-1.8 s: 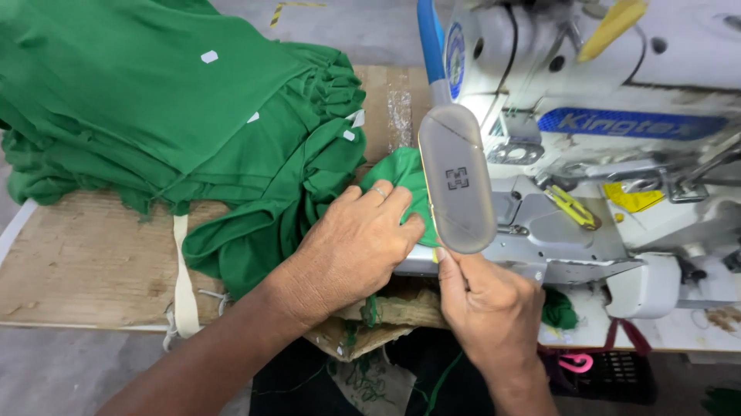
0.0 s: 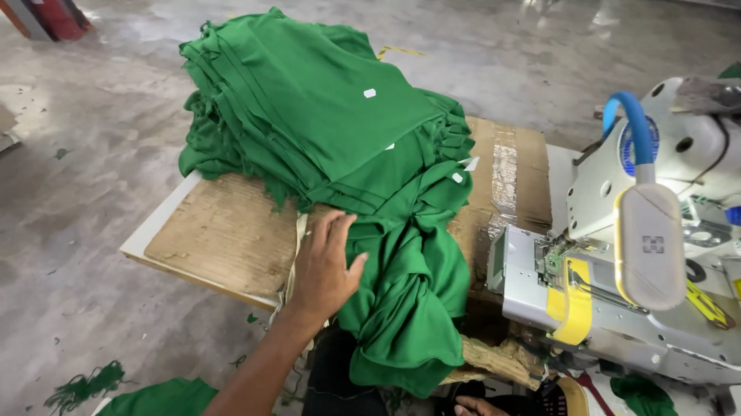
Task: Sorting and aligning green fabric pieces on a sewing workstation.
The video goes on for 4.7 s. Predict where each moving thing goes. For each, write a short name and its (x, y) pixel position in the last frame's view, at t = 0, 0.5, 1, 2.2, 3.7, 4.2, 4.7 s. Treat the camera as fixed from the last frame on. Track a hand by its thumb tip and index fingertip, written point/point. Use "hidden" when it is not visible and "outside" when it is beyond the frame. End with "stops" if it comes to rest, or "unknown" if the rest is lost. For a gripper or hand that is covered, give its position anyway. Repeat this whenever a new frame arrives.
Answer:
green shirt with white label: (405, 289) (399, 288) (410, 335) hidden hidden hidden (399, 321)
left hand: (365, 256)/(353, 219) (425, 181)/(420, 170) (444, 254)/(440, 262) unknown

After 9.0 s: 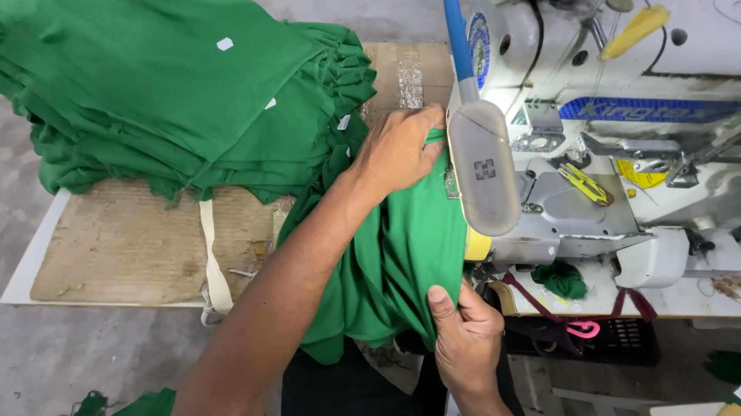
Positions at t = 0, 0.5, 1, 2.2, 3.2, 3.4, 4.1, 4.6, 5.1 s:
green shirt with white label: (382, 254) (390, 248) (374, 262) (381, 249) (376, 251) (382, 242) (371, 219) (361, 274) (370, 238)
left hand: (437, 147)/(440, 126) (437, 135)/(431, 120) (278, 236)/(264, 240) (354, 292)/(345, 305) (366, 332)/(349, 318) (374, 250)/(341, 218) (290, 103)/(296, 83) (270, 364)/(273, 336) (393, 299)/(380, 250)
right hand: (434, 289)/(433, 264) (438, 277)/(439, 257) (425, 347)/(419, 342) (428, 364)/(425, 350) (434, 294)/(441, 277) (440, 284)/(441, 280) (436, 274)/(440, 263) (434, 275)/(441, 267) (432, 279)/(438, 262)

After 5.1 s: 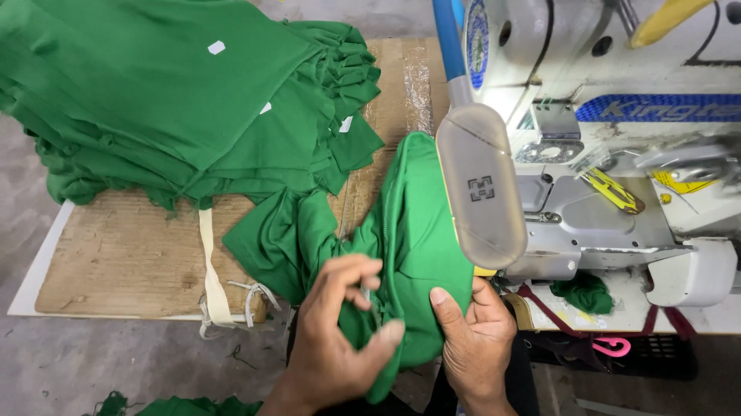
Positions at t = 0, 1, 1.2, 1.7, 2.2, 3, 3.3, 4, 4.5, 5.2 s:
green shirt with white label: (370, 248) (347, 264) (326, 284) (371, 266) (375, 263) (392, 269) (408, 274) (412, 277) (393, 262) (403, 273)
left hand: (391, 319)/(377, 266) (265, 219)/(255, 204) (136, 318)/(130, 325) (343, 392)/(320, 376) (392, 249)/(377, 214) (385, 210)/(372, 208) (431, 232)/(436, 229) (417, 221)/(377, 235) (413, 198)/(372, 195) (425, 218)/(435, 204)
right hand: (437, 293)/(445, 274) (446, 287)/(445, 279) (446, 288)/(445, 276) (445, 287)/(447, 274) (444, 290)/(445, 275) (456, 299)/(457, 286) (463, 288)/(463, 276) (496, 267)/(481, 255) (473, 275)/(472, 292) (461, 274)/(464, 274)

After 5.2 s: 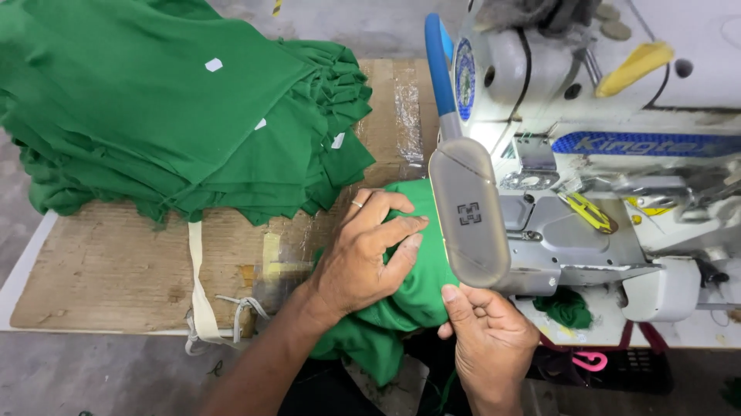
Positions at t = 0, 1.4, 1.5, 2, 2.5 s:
green shirt with white label: (394, 289) (324, 281) (306, 330) outside outside
left hand: (416, 235)/(425, 223) (253, 193)/(270, 172) (213, 224)/(233, 205) outside outside

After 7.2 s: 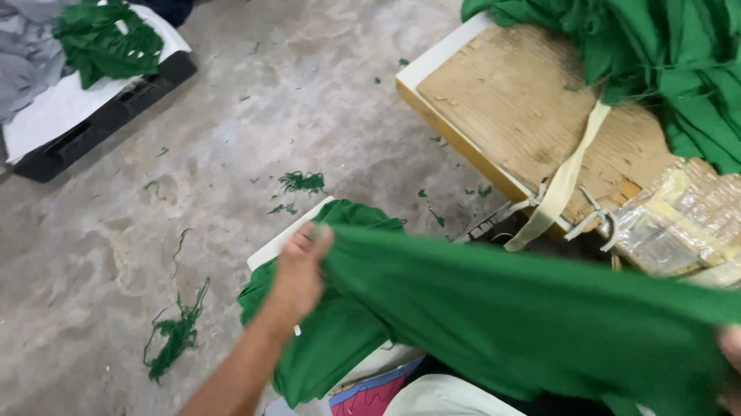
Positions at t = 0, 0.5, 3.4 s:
green shirt with white label: (521, 318) (322, 297) (424, 228)
left hand: (329, 234)/(325, 245) (243, 366)/(234, 373) outside
right hand: (691, 297)/(681, 275) (441, 278)/(441, 252) outside

